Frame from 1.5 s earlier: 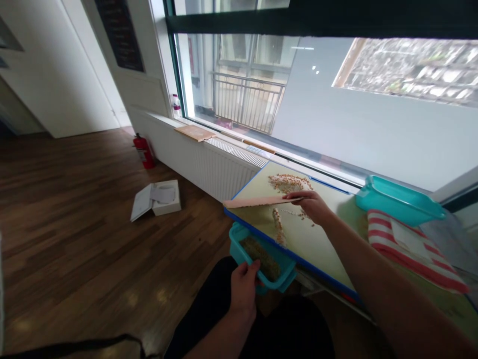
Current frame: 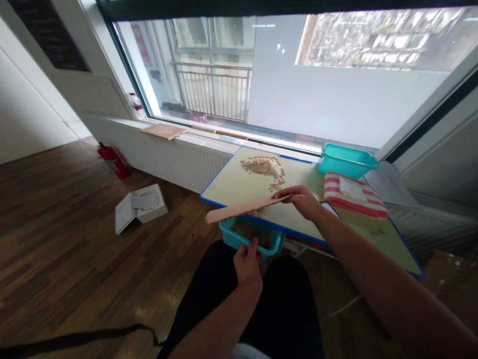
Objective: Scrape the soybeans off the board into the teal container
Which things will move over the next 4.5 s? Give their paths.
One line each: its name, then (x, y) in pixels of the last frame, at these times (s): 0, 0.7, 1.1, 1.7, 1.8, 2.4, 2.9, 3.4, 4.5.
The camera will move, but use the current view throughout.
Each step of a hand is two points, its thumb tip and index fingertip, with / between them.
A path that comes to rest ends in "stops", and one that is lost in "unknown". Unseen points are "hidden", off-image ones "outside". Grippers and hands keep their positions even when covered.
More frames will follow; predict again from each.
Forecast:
brown cardboard piece: (246, 206) (249, 216) (248, 222) (246, 222) (248, 212) (262, 209) (253, 212) (249, 209) (251, 215)
teal plastic container: (252, 234) (256, 238) (260, 239) (261, 239) (261, 238) (259, 237) (258, 237) (256, 234) (253, 235)
left hand: (257, 238)/(257, 245) (263, 242)/(261, 252) (266, 244)/(265, 255) (267, 243)/(267, 252) (266, 243)/(267, 252) (266, 244)/(264, 257) (264, 243)/(264, 258) (262, 240)/(262, 255) (259, 237)/(257, 254)
right hand: (285, 200)/(276, 197) (291, 208)/(282, 204) (292, 215)/(283, 210) (290, 220)/(282, 214) (295, 215)/(287, 209) (300, 224)/(292, 215) (291, 233)/(283, 221) (284, 224)/(276, 214) (293, 231)/(285, 221)

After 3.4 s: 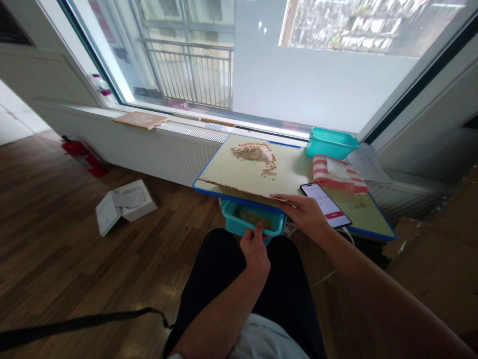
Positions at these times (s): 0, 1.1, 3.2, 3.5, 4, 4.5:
brown cardboard piece: (245, 194) (248, 200) (297, 129) (293, 135) (288, 139) (288, 139)
teal plastic container: (253, 218) (250, 219) (234, 239) (233, 230) stops
left hand: (259, 223)/(259, 237) (256, 221)/(255, 236) (224, 249)/(221, 245) (225, 234)/(222, 234) (224, 231)/(222, 229) (226, 231)/(222, 228)
right hand: (280, 205)/(271, 196) (290, 210)/(281, 202) (305, 147)/(307, 141) (301, 149)/(303, 145) (298, 152)/(300, 153) (296, 154)/(297, 153)

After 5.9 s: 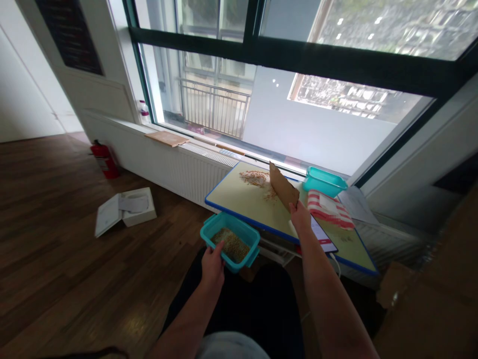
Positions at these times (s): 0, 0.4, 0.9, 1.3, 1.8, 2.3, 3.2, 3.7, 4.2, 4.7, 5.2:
brown cardboard piece: (283, 187) (280, 191) (277, 195) (274, 198) (270, 201) (266, 204) (262, 207) (258, 212) (258, 213) (227, 170) (224, 184)
teal plastic container: (231, 241) (231, 243) (234, 244) (235, 246) (240, 240) (247, 238) (245, 236) (243, 234) (239, 232) (236, 229) (234, 228)
pile of soybeans: (258, 181) (256, 181) (255, 181) (253, 182) (256, 185) (259, 185) (259, 184) (257, 184) (256, 183) (241, 203) (241, 203)
left hand: (224, 242)/(221, 241) (224, 243)/(220, 241) (227, 243)/(224, 241) (229, 243)/(225, 243) (236, 237)/(233, 240) (243, 233)/(243, 244) (240, 229)/(240, 241) (239, 227)/(240, 237) unknown
right hand: (291, 204)/(293, 200) (290, 208)/(292, 203) (289, 213)/(290, 207) (287, 216)/(288, 210) (283, 221)/(284, 214) (280, 226)/(281, 218) (275, 233)/(275, 223) (272, 239)/(271, 229) (274, 239)/(274, 232) (246, 180)/(245, 179) (238, 180)/(238, 179)

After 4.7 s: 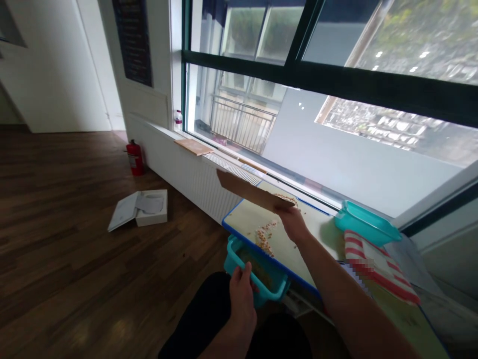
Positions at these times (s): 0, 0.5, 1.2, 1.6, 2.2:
brown cardboard piece: (254, 192) (246, 207) (260, 222) (270, 228) (278, 241)
teal plastic container: (256, 271) (253, 268) (263, 272) (269, 279) (277, 286)
pile of soybeans: (265, 236) (265, 236) (282, 203) (288, 207) (293, 210)
left hand: (250, 262)/(249, 274) (248, 263)/(247, 274) (257, 269)/(253, 278) (263, 274)/(259, 284) (272, 283)/(267, 291)
right hand: (275, 209)/(273, 206) (263, 205)/(263, 203) (279, 214)/(278, 214) (287, 219)/(288, 221) (298, 232)/(295, 233)

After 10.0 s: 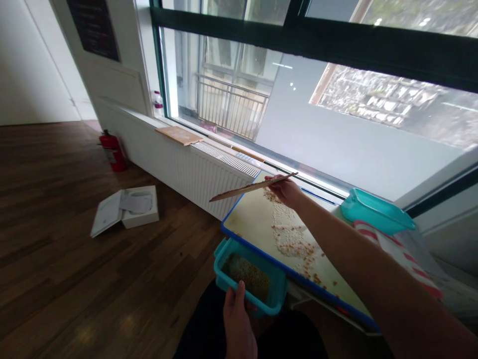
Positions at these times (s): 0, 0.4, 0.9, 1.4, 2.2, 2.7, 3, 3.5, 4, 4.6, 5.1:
brown cardboard piece: (250, 187) (239, 203) (256, 216) (277, 227) (310, 248) (324, 261) (331, 269) (340, 281) (398, 203) (403, 294) (382, 285)
teal plastic container: (249, 276) (237, 272) (248, 281) (271, 295) (306, 310) (320, 318) (326, 325) (336, 332) (330, 326) (327, 328) (324, 326)
pile of soybeans: (291, 229) (291, 229) (292, 232) (298, 235) (298, 203) (304, 204) (307, 205) (308, 206) (304, 205) stops
left hand: (244, 281)/(242, 288) (231, 279)/(229, 290) (239, 288)/(238, 294) (258, 296)/(258, 303) (299, 309)/(294, 316) (314, 316)/(307, 323) (320, 322)/(312, 327) (329, 328)/(319, 332) (324, 323)/(315, 328) (322, 328)/(314, 335) (318, 325)/(309, 331)
right hand: (272, 185)/(275, 180) (262, 193)/(263, 193) (275, 198)/(275, 200) (298, 209)/(295, 210) (335, 235)/(332, 231) (352, 242)/(347, 243) (363, 250)/(355, 250) (375, 257)/(364, 254) (430, 272)/(428, 266) outside (410, 349)/(402, 350)

